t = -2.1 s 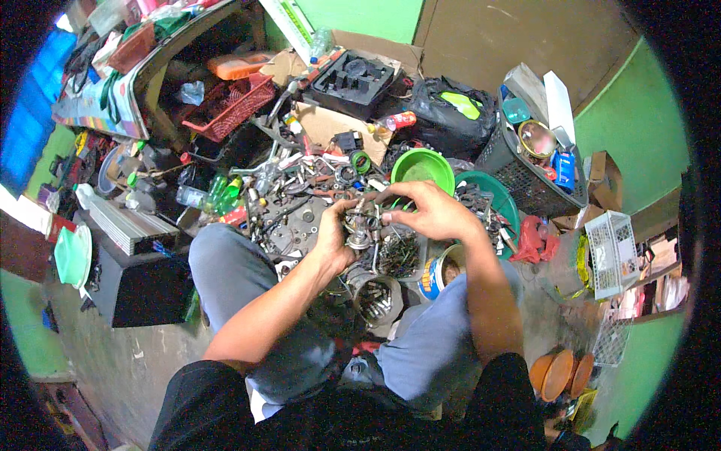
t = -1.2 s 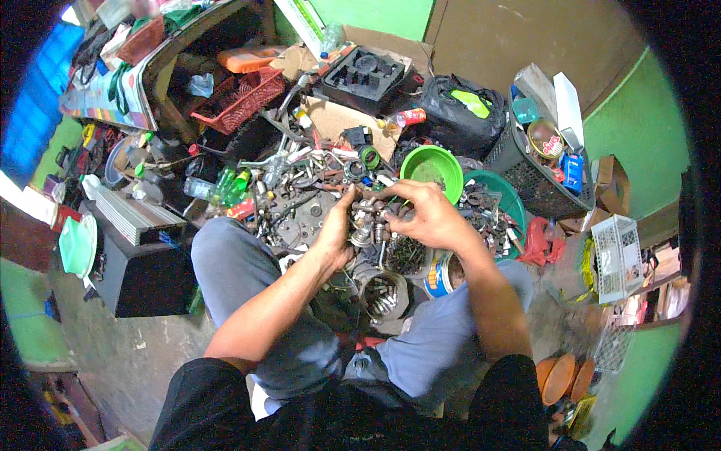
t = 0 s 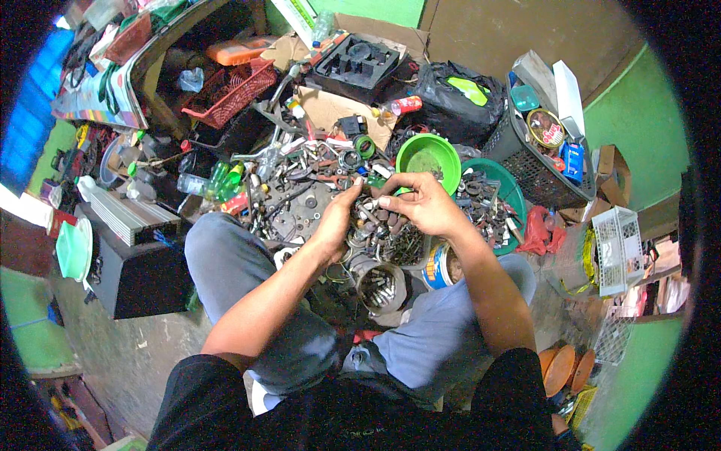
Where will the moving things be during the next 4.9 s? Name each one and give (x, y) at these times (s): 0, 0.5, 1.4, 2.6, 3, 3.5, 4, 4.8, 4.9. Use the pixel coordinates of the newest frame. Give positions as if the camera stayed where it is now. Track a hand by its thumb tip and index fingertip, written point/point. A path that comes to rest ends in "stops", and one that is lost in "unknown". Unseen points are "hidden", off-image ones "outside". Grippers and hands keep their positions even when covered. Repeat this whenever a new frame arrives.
handful of small metal parts: (364, 221) (356, 220) (362, 229) (376, 231) (376, 230) (364, 220) (369, 223) (373, 228) (373, 228)
left hand: (357, 180)/(380, 195) (346, 182)/(366, 195) (353, 206)/(373, 207) (367, 195)/(388, 212) (376, 199)/(389, 210) (356, 193)/(374, 201) (362, 197)/(378, 204) (354, 187)/(383, 207) (354, 187)/(383, 207)
right hand: (382, 201)/(379, 198) (394, 208)/(393, 202) (412, 220)/(414, 216) (402, 210)/(397, 218) (409, 206)/(400, 208) (414, 208)/(411, 207) (416, 235)/(416, 232) (395, 203)/(390, 195) (394, 207)/(388, 197)

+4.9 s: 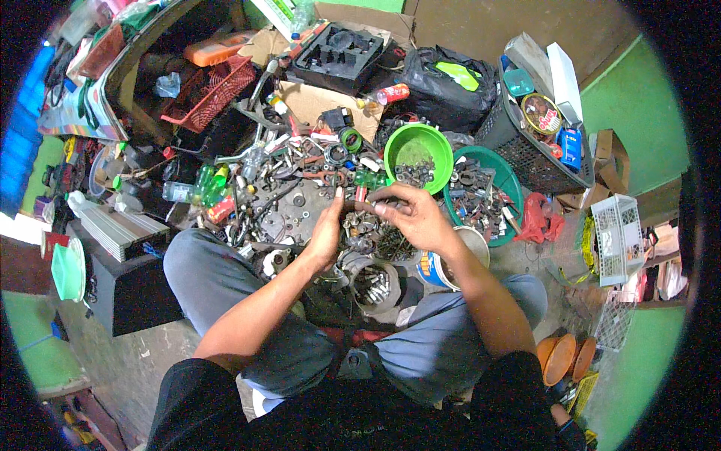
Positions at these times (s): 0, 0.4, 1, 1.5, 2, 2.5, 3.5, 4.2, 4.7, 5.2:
handful of small metal parts: (359, 231) (359, 235) (363, 249) (362, 255) (366, 254) (367, 253) (359, 250) (354, 230) stops
left hand: (336, 189)/(369, 207) (346, 194)/(368, 212) (373, 211)/(377, 216) (376, 216)/(382, 224) (377, 215)/(383, 231) (370, 211)/(384, 227) (368, 227)/(384, 223) (359, 202)/(370, 205) stops
right hand: (379, 210)/(373, 199) (375, 237)/(374, 223) (372, 246)/(367, 216) (380, 244)/(368, 223) (384, 240)/(367, 226) (384, 234)/(368, 225) (405, 223)/(390, 217) (408, 216)/(405, 211) (408, 221)/(406, 215) (407, 211)/(409, 205)

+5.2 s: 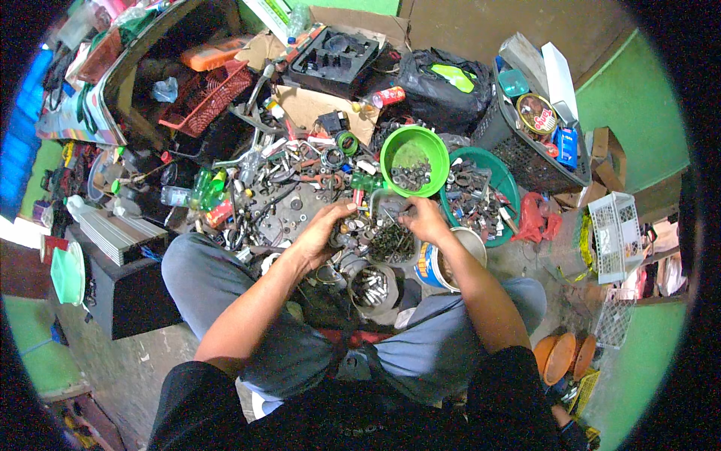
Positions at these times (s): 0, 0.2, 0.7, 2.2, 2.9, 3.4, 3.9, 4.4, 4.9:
handful of small metal parts: (350, 233) (351, 235) (356, 241) (347, 221) (350, 227) (355, 233) (343, 218) (332, 211) (325, 214)
white spark plug: hidden hidden hidden hidden hidden hidden (382, 213) (381, 213) (377, 241)
left hand: (356, 207)/(364, 207) (358, 205)/(365, 206) (366, 211)/(370, 213) (342, 195)/(353, 201) (344, 198)/(357, 204) (347, 202)/(360, 206) (334, 189)/(352, 193) (317, 184)/(341, 186) (310, 190)/(328, 188)
right hand: (403, 213)/(405, 207) (385, 203)/(384, 198) (375, 238)/(375, 222) (400, 211)/(401, 204) (380, 205)/(382, 211) (375, 218)/(372, 229) (394, 203)/(399, 219) (399, 213)/(398, 207) (377, 247)/(371, 230)

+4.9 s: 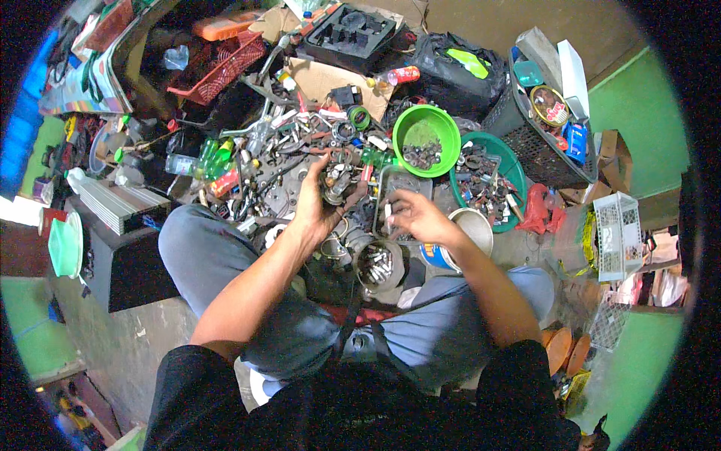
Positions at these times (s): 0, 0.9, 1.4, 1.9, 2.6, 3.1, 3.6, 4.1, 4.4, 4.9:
handful of small metal parts: (340, 182) (352, 199) (367, 213) (347, 216) (359, 215) (369, 216) (372, 217) (370, 220) (370, 220) (372, 135)
left hand: (326, 156)/(345, 156) (343, 166)/(363, 175) (359, 177)/(375, 189) (332, 188)/(353, 192) (347, 189)/(365, 194) (359, 196)/(378, 196) (364, 201)/(377, 197) (362, 204)/(372, 197) (362, 203)/(373, 197) (362, 113)/(377, 115)
right hand: (389, 220)/(383, 203) (407, 213)/(407, 207) (390, 207)/(397, 201) (399, 230)/(400, 223) (416, 208)/(420, 205) (385, 217)/(393, 206) (384, 217)/(388, 213) (378, 220)/(382, 216) (382, 219)/(388, 217) (460, 133)/(467, 126)

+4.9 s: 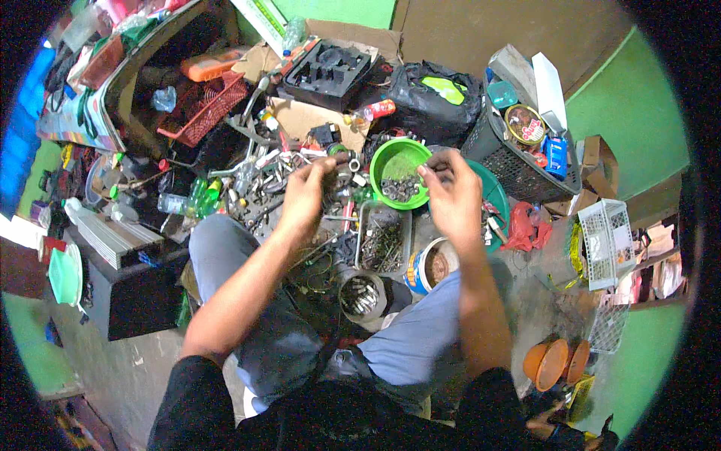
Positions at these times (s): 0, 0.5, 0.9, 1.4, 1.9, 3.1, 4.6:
handful of small metal parts: (340, 180) (352, 174) (355, 175) (358, 178) (382, 188) (387, 186) (359, 186)
left hand: (329, 161)/(344, 160) (346, 150)/(364, 156) (351, 151)/(368, 155) (352, 150)/(371, 157) (381, 171)/(389, 174) (385, 167)/(402, 175) (346, 166)/(376, 169)
right hand: (424, 171)/(432, 162) (419, 159)/(425, 152) (382, 160)/(374, 151) (423, 141)/(422, 129) (473, 198)/(477, 191) (417, 167)/(414, 167) (383, 193)/(389, 185)

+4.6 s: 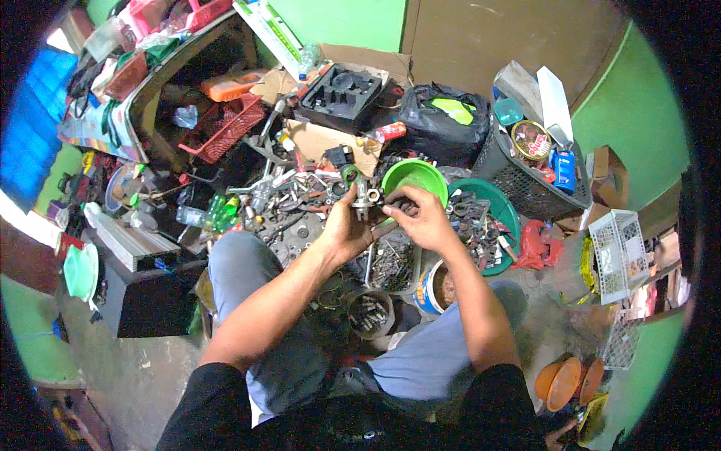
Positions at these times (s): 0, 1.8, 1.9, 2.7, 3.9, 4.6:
handful of small metal parts: (366, 202) (364, 201) (368, 201) (371, 205) (369, 217) (379, 218)
left hand: (354, 183)/(382, 186) (346, 177)/(370, 191) (351, 176)/(375, 191) (365, 176)/(380, 198) (357, 183)/(373, 200) (371, 191)/(383, 214)
right hand: (388, 208)/(394, 201) (380, 202)/(374, 200) (384, 201)/(377, 198) (413, 230)/(417, 222) (386, 236)/(397, 225) (382, 225)/(395, 217)

